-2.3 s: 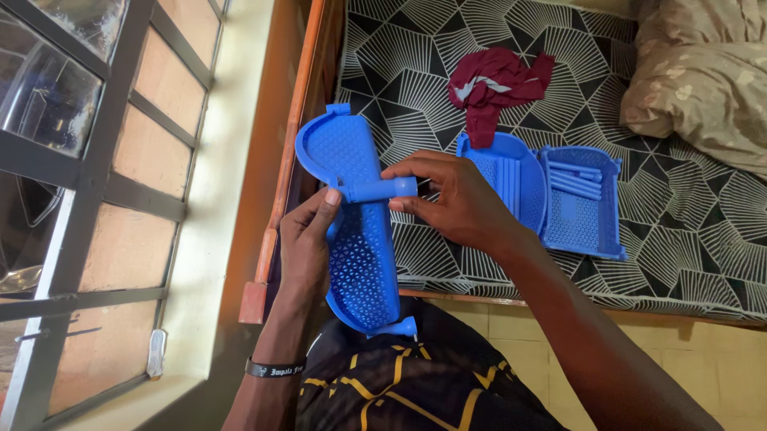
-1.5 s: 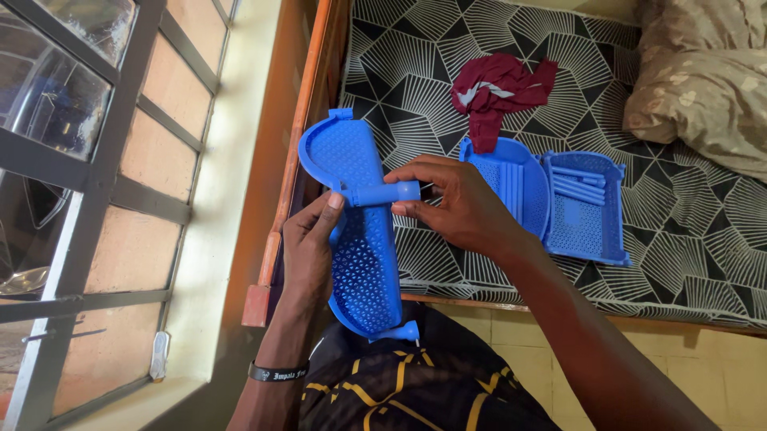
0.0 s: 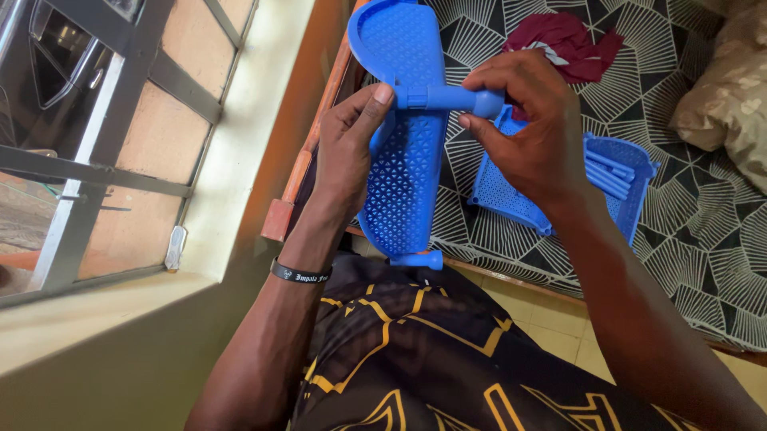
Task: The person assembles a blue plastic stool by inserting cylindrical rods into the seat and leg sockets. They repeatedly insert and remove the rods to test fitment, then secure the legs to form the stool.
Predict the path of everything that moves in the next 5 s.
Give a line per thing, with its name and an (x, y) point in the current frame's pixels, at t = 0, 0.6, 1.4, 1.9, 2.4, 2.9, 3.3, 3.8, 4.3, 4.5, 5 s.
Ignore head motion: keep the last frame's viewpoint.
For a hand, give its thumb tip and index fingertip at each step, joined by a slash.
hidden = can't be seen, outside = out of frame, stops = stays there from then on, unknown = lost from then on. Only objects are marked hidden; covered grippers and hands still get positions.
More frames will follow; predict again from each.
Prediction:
blue perforated plastic basket: (405, 138) (400, 138) (403, 139) (409, 139) (412, 146) (415, 143) (412, 146) (423, 144) (415, 144) (413, 141) (421, 146)
short blue knobbed leg: (465, 101) (456, 105) (450, 118) (455, 129) (460, 139) (454, 137) (452, 137) (452, 141) (446, 144) (454, 147) (458, 144)
left hand: (387, 90)/(410, 101) (384, 96)/(409, 104) (387, 105)/(406, 114) (392, 112)/(415, 122) (398, 121)/(417, 127) (405, 123)/(423, 124) (397, 123)/(416, 127) (404, 122)/(423, 129) (400, 126)/(417, 129) (402, 129)/(420, 128) (413, 125)/(430, 141)
right hand: (461, 120)/(475, 94) (453, 130)/(455, 94) (445, 123)/(449, 111) (431, 142)/(460, 109) (433, 148)/(463, 112) (458, 104)/(469, 98) (441, 113)/(463, 101) (467, 95)/(466, 89) (452, 89)/(462, 99) (424, 138)/(448, 103) (478, 77)/(463, 93)

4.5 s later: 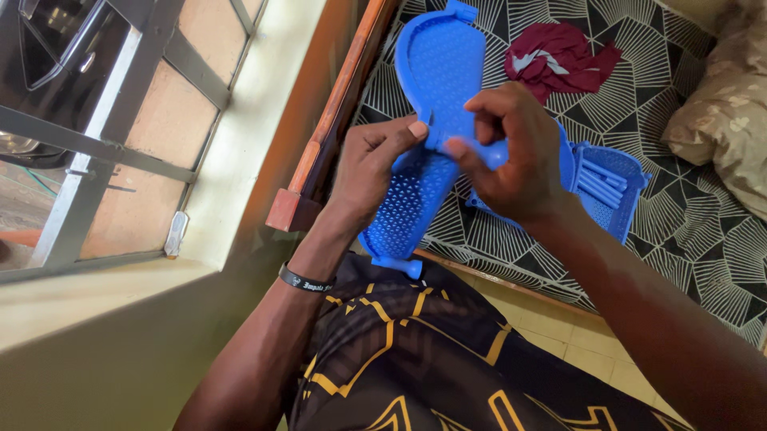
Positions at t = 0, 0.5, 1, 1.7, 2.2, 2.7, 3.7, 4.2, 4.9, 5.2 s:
blue perforated plastic basket: (427, 141) (435, 146) (432, 143) (424, 150) (432, 138) (444, 130) (402, 136) (405, 142) (417, 128) (440, 124)
short blue knobbed leg: (473, 150) (473, 147) (468, 142) (456, 158) (451, 164) (445, 182) (429, 151) (427, 157) (438, 140) (463, 183)
left hand: (418, 129)/(434, 128) (430, 125)/(443, 142) (419, 123)/(437, 117) (404, 100)/(428, 144) (418, 113)/(418, 143) (427, 111)/(420, 146) (365, 90)/(392, 121) (368, 98)/(391, 133) (370, 97)/(393, 100) (411, 114)/(421, 147)
right hand: (445, 139)/(471, 106) (499, 82)/(481, 96) (494, 90)/(486, 77) (455, 128)/(461, 90) (431, 161)/(431, 106) (476, 169)/(465, 122) (434, 159)/(459, 159) (439, 148)/(454, 179) (471, 155)/(504, 109) (482, 149)/(468, 139)

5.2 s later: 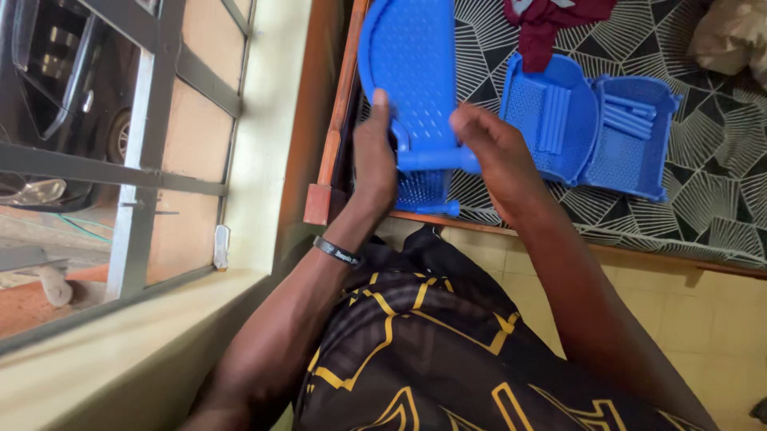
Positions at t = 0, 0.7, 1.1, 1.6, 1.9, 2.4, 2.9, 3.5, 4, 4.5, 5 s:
blue perforated plastic basket: (413, 102) (439, 132) (429, 131) (417, 120) (403, 120) (406, 124) (403, 114) (418, 114) (410, 151) (381, 170) (366, 179)
short blue knobbed leg: (448, 159) (474, 222) (451, 216) (433, 183) (429, 181) (436, 184) (426, 186) (450, 198) (463, 229) (436, 245) (416, 254)
short blue knobbed leg: (642, 113) (642, 113) (642, 113) (642, 113) (642, 113) (597, 86) (580, 76) (574, 57) (509, 115) (409, 197) (313, 246)
left hand: (380, 99)/(402, 129) (411, 71)/(437, 90) (420, 89)/(427, 111) (401, 94)/(403, 108) (389, 92)/(388, 109) (389, 94)/(390, 111) (385, 86)/(386, 103) (390, 72)/(399, 89) (380, 77)/(386, 110) (346, 102)/(345, 100) (334, 119)/(319, 99)
right hand: (457, 121)/(446, 110) (486, 185)/(484, 155) (553, 131)/(548, 133) (583, 137)/(577, 128) (588, 122)/(592, 105) (578, 118)/(586, 123) (521, 132)/(536, 123) (475, 100)/(456, 111) (451, 117)/(440, 121) (412, 160)/(418, 138) (414, 142)/(417, 103)

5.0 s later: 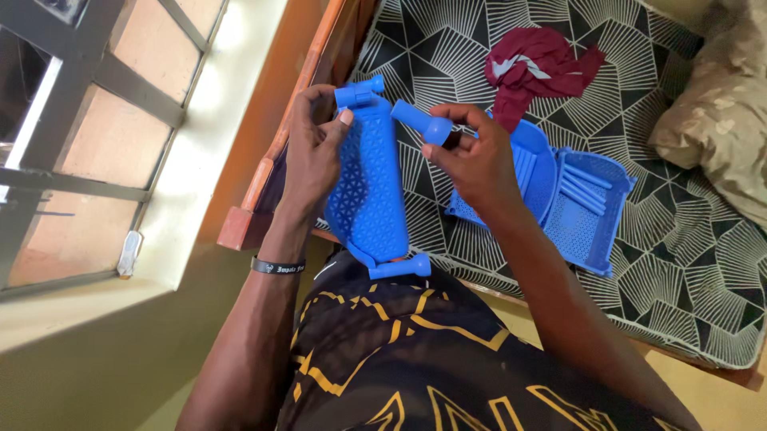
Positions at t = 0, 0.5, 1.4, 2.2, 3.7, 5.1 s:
short blue knobbed leg: (406, 267) (385, 271) (378, 276) (380, 278) (385, 276) (387, 271)
short blue knobbed leg: (422, 122) (393, 119) (383, 112) (385, 113) (389, 109) (384, 114)
left hand: (349, 114)/(336, 93) (342, 122)/(336, 99) (348, 126)/(343, 103) (357, 128)/(351, 105) (363, 129)/(357, 104) (364, 134)/(355, 106)
right hand: (425, 151)/(434, 114) (422, 141)/(429, 101) (414, 134)/(420, 95) (424, 109)/(417, 104) (411, 135)/(420, 103) (411, 128)/(415, 110)

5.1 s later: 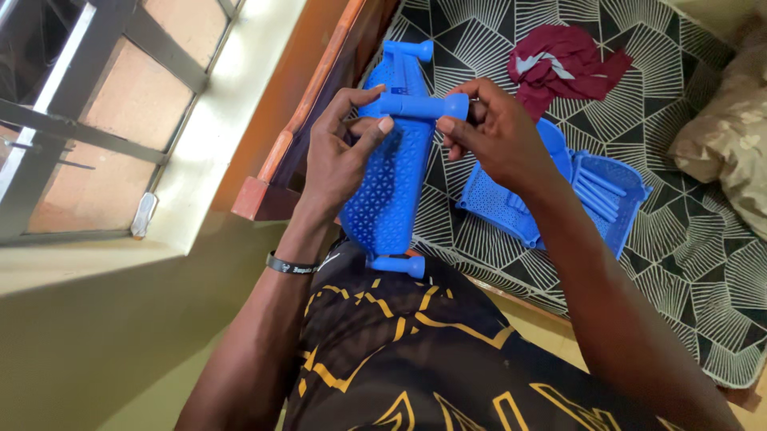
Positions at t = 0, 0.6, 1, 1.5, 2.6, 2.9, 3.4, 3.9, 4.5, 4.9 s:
blue perforated plastic basket: (389, 174) (404, 173) (404, 139) (415, 131) (442, 123) (437, 120) (396, 128) (393, 154) (386, 157) (391, 153)
short blue knobbed leg: (403, 265) (416, 269) (376, 249) hidden hidden hidden hidden (323, 177) (320, 165) (313, 148)
short blue knobbed leg: (434, 107) (444, 103) (470, 143) (474, 225) (457, 234) (454, 233) (435, 220) (420, 234) (406, 238) (394, 242)
long blue plastic rod: hidden hidden hidden hidden (509, 167) (509, 167) (509, 167) (509, 167) (494, 159) (518, 146)
left hand: (391, 124)/(383, 95) (400, 119)/(391, 98) (431, 157)/(437, 110) (451, 214)/(475, 192) (391, 143)/(347, 146) (386, 148)/(354, 162) (354, 155)/(354, 159) (359, 170)/(342, 172) (350, 166)/(321, 162) (353, 156)/(315, 147)
right hand: (440, 122)/(445, 104) (457, 89)/(460, 134) (489, 114)/(467, 132) (469, 173)/(466, 161) (471, 199)/(474, 180) (468, 198)/(471, 183) (481, 189)/(477, 193) (466, 182)/(469, 186) (467, 188)/(475, 194) (473, 174)/(479, 165)

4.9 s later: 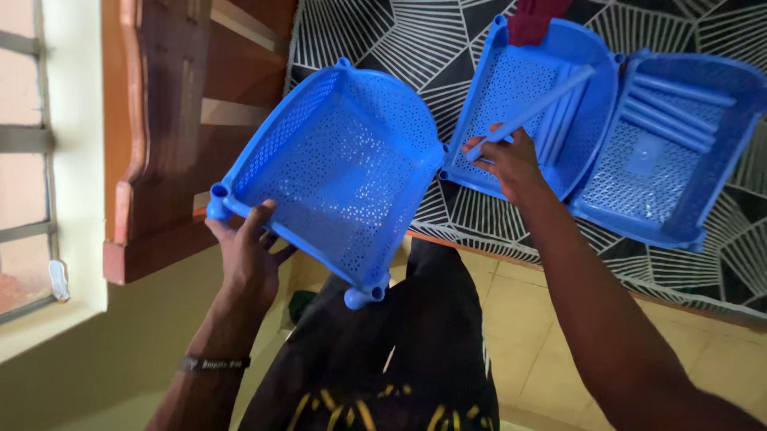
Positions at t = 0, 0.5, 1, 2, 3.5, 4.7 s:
blue perforated plastic basket: (336, 174) (294, 182) (274, 209) (248, 252) (250, 278) (223, 318)
short blue knobbed leg: (217, 210) (158, 213) (129, 209) (95, 214) (101, 214) (93, 240)
short blue knobbed leg: (356, 297) (313, 314) (275, 336) hidden (182, 376) (157, 421)
long blue plastic rod: (530, 113) (387, 244) (198, 392) outside outside outside
left hand: (270, 206)/(230, 198) (238, 215)/(152, 208) (220, 233)/(124, 211) (214, 249)/(80, 224) (208, 246)/(98, 209) (238, 278)/(83, 230)
right hand: (483, 147)/(493, 130) (387, 216)/(379, 183) (295, 276)/(310, 239) (262, 334)/(227, 313) (226, 360)/(191, 341) (262, 341)/(208, 284)

